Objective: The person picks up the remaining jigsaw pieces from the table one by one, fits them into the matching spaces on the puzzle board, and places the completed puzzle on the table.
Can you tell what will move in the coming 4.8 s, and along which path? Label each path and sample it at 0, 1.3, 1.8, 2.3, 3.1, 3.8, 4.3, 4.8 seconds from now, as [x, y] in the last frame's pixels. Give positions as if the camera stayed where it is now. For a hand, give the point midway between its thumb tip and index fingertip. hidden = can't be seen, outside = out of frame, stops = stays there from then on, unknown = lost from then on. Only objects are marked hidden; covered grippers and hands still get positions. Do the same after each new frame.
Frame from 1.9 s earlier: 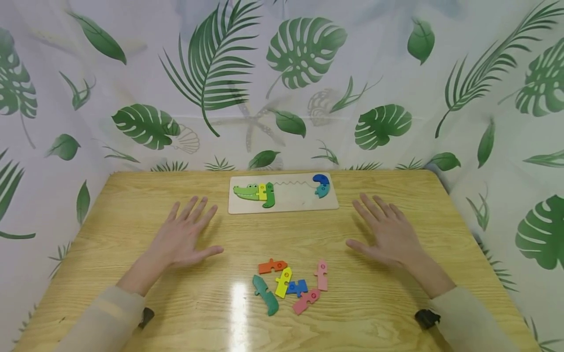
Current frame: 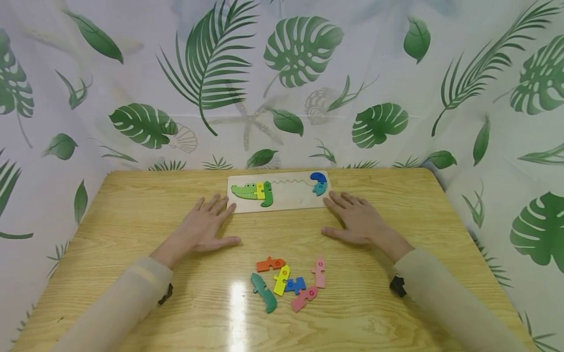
wooden crocodile puzzle board: hidden [280, 197] [280, 202] [280, 206] [279, 214] stops

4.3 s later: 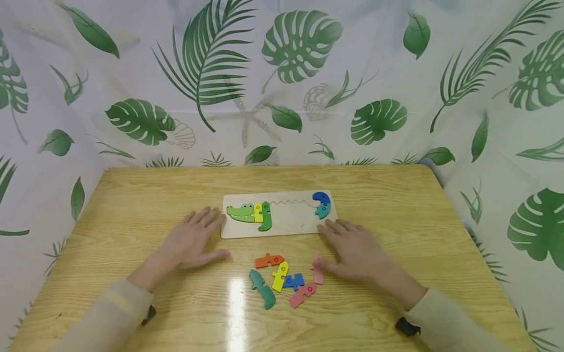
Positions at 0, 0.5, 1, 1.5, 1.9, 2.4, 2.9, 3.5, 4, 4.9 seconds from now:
yellow jigsaw piece: [280, 277] [280, 277] [280, 277] [280, 277] [280, 277] [280, 276] [280, 276] [282, 274] [283, 267] [287, 246]
left hand: [241, 228] [240, 220] [241, 217] stops
right hand: [322, 237] [310, 247] [298, 257] [292, 265] [290, 266] [291, 270] [292, 270] [292, 266] [293, 260] [295, 240]

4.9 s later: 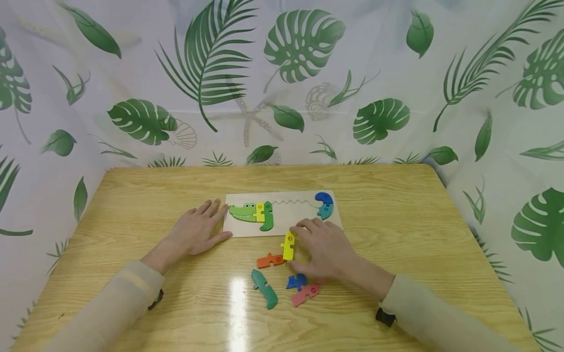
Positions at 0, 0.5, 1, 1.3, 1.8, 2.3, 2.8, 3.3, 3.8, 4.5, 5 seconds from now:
yellow jigsaw piece: [289, 246] [290, 235] [289, 228] [290, 224] [289, 218] [285, 217] [281, 214] [280, 212] stops
right hand: [297, 240] [298, 231] [297, 223] [297, 220] [296, 213] [293, 213] [290, 210] stops

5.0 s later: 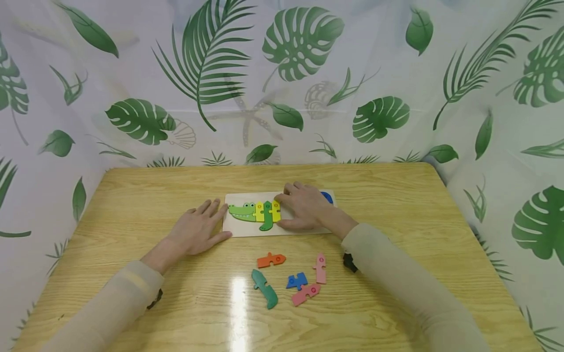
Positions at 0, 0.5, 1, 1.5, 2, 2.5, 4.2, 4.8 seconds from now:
right hand: [285, 208] [285, 208] [285, 208] [285, 208] [285, 209] [286, 212] [282, 246] [283, 254]

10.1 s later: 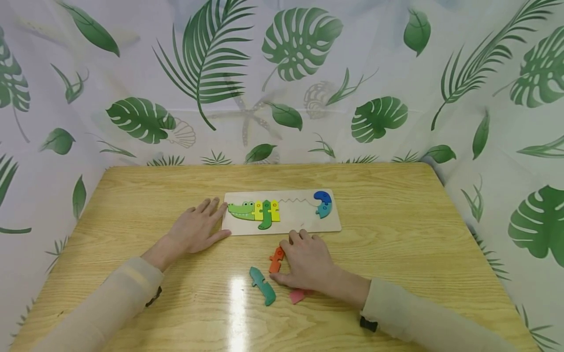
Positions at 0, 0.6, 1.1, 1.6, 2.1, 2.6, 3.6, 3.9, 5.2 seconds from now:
orange jigsaw piece: [277, 259] [280, 256] [284, 246] [288, 239] [288, 232] [290, 223] [290, 213] [288, 213] [285, 210]
right hand: [288, 256] [290, 250] [293, 241] [295, 233] [296, 227] [296, 219] [296, 210] [295, 209] [292, 207]

